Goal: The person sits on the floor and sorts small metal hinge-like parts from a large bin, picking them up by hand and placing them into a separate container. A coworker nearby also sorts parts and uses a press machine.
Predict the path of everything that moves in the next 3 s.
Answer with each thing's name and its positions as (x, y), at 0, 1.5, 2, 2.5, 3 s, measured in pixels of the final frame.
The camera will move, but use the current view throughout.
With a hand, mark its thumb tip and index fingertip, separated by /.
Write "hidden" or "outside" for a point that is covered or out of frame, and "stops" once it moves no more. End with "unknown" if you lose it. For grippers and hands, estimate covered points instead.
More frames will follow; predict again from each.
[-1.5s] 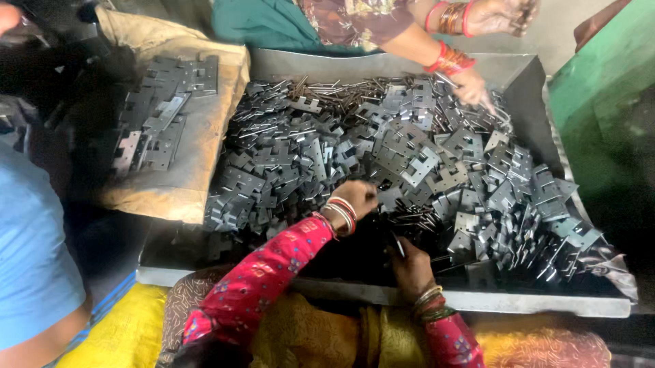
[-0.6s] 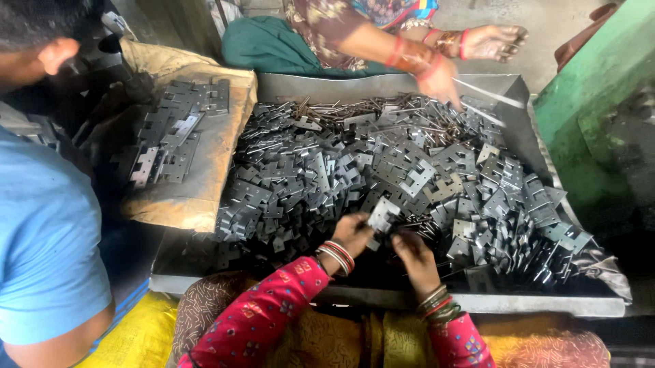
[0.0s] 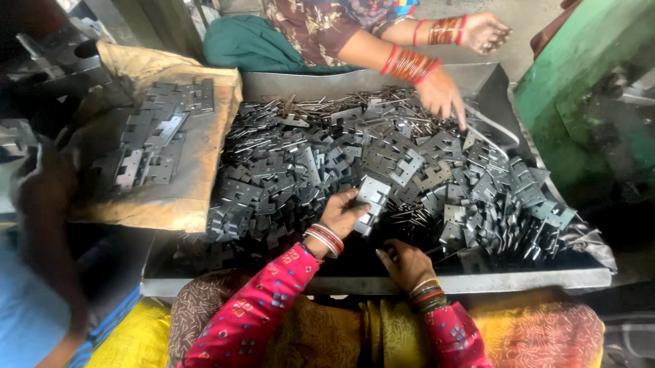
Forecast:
left hand: (368, 208)/(369, 200) (347, 240)/(357, 229) (349, 251)/(358, 242) stops

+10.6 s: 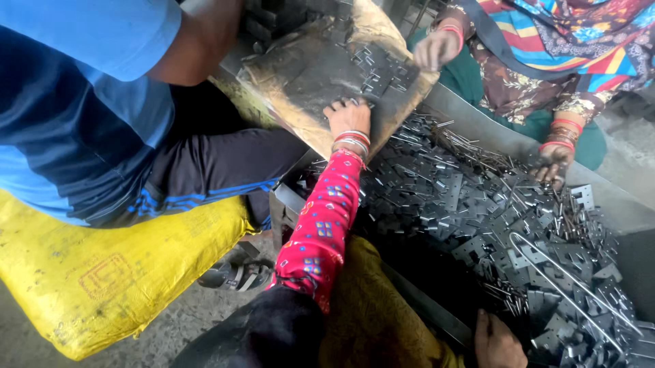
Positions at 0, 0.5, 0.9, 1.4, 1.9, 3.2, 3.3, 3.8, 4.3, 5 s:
steel hinge: (354, 100) (338, 112) stops
steel hinge leaf: hidden hidden hidden hidden (510, 242) (499, 263) (487, 267) (389, 84) (358, 96) (358, 96)
steel hinge leaf: hidden hidden hidden hidden (547, 306) (494, 291) (484, 275) hidden hidden hidden
left hand: (360, 103)/(359, 96) (449, 217)/(449, 216) (459, 269)/(460, 265) (473, 264)/(477, 261) (499, 226)/(488, 235) (495, 278)/(490, 259) (479, 282)/(480, 265) (361, 90)/(361, 91) (452, 158)/(451, 153) (433, 263)/(442, 254)
right hand: (482, 312)/(488, 315) (476, 316)/(479, 320) (471, 311)/(475, 318) (534, 316)/(553, 334) (570, 316)/(570, 312) (514, 277)/(497, 271) (504, 271)/(486, 268) (497, 266)/(512, 264) (532, 271)/(535, 275) (569, 294)/(555, 289)

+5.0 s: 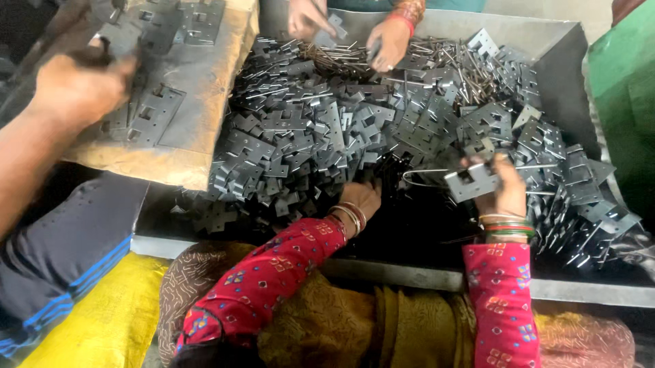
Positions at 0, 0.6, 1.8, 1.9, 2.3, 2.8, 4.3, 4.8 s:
steel hinge: (471, 182) (398, 195) (371, 116) (352, 95) (323, 69) (168, 63) (123, 112) (123, 112)
steel hinge leaf: hidden hidden hidden hidden (487, 129) (461, 160) (397, 192) (425, 178)
steel hinge leaf: hidden hidden hidden hidden hidden hidden (393, 187) (391, 160)
left hand: (369, 196)/(374, 181) (372, 192)/(374, 186) (355, 125)/(360, 118) (339, 109)/(348, 103) (309, 93)/(309, 73) (152, 82)/(156, 81) (380, 198)/(372, 195) (376, 156)/(374, 148)
right hand: (491, 161)/(479, 161) (411, 198)/(412, 197) (428, 154)/(432, 154) (438, 154)/(455, 153) (474, 144)/(483, 143) (493, 153)/(489, 153) (400, 205)/(405, 196) (412, 179)/(417, 176)

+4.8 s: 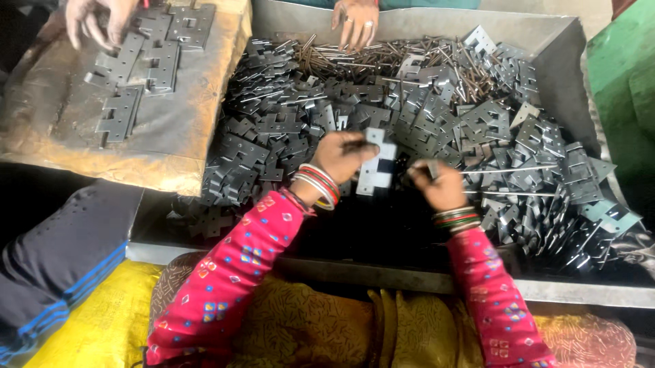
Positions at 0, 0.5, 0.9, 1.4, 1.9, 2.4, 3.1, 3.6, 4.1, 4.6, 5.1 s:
steel hinge leaf: (375, 162) (392, 142) (321, 113) (243, 110) (131, 105) stops
steel hinge leaf: hidden hidden hidden hidden hidden hidden (369, 152) (365, 162) (357, 132) (398, 185) (161, 72)
steel hinge leaf: hidden hidden hidden hidden hidden hidden (439, 165) (451, 160) (464, 155) (405, 183) hidden
left hand: (372, 151)/(370, 143) (383, 150)/(380, 135) (323, 123)/(320, 105) (183, 65)/(174, 53) (344, 164)/(346, 164) (362, 172)/(353, 167) (377, 139)/(377, 127) (376, 147)/(374, 144) (361, 119)/(363, 119) (394, 188)/(385, 169) (171, 76)/(170, 77)
right hand: (412, 173)/(416, 170) (434, 164)/(422, 161) (418, 159)/(427, 156) (439, 156)/(462, 154) (444, 160)/(464, 162) (447, 158)/(457, 151) (442, 151)/(437, 144) (390, 198)/(393, 190) (449, 155)/(448, 153) (414, 163)/(392, 161) (440, 158)/(450, 149)

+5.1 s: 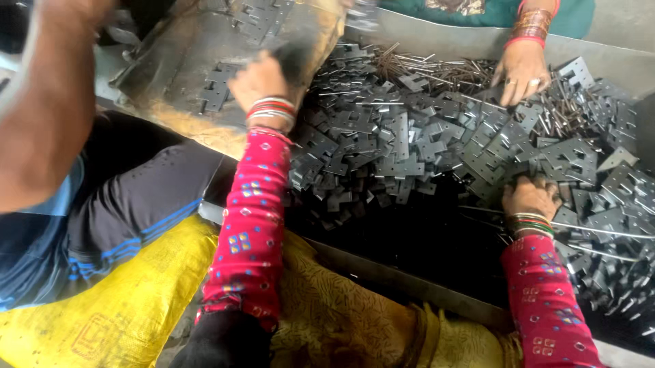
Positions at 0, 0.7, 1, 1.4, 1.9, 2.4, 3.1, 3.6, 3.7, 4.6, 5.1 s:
steel hinge leaf: (294, 59) (217, 91) stops
steel hinge leaf: hidden (535, 192) (558, 208) (455, 201) hidden hidden (508, 197) (475, 178) hidden hidden hidden
steel hinge leaf: hidden hidden hidden (436, 169) (430, 136) (438, 153) (438, 146) (444, 156) (417, 111) (249, 90) (249, 90)
steel hinge leaf: hidden hidden hidden hidden hidden hidden hidden hidden hidden (556, 192) (452, 211)
left hand: (272, 66)/(270, 66) (414, 176)/(416, 176) (411, 173)/(412, 172) (432, 161)/(426, 157) (435, 125)/(428, 135) (439, 147)/(436, 148) (440, 139)/(437, 139) (432, 173)/(430, 164) (392, 127)/(393, 123) (411, 190)/(410, 191) (411, 200)/(411, 191)
right hand: (506, 190)/(520, 182) (574, 187)/(585, 184) (581, 192)/(566, 186) (449, 204)/(457, 197) (443, 205)/(458, 200) (439, 204)/(453, 197) (518, 180)/(507, 172) (467, 178)/(471, 174) (474, 180)/(493, 166) (583, 187)/(554, 172) (449, 218)/(461, 214)

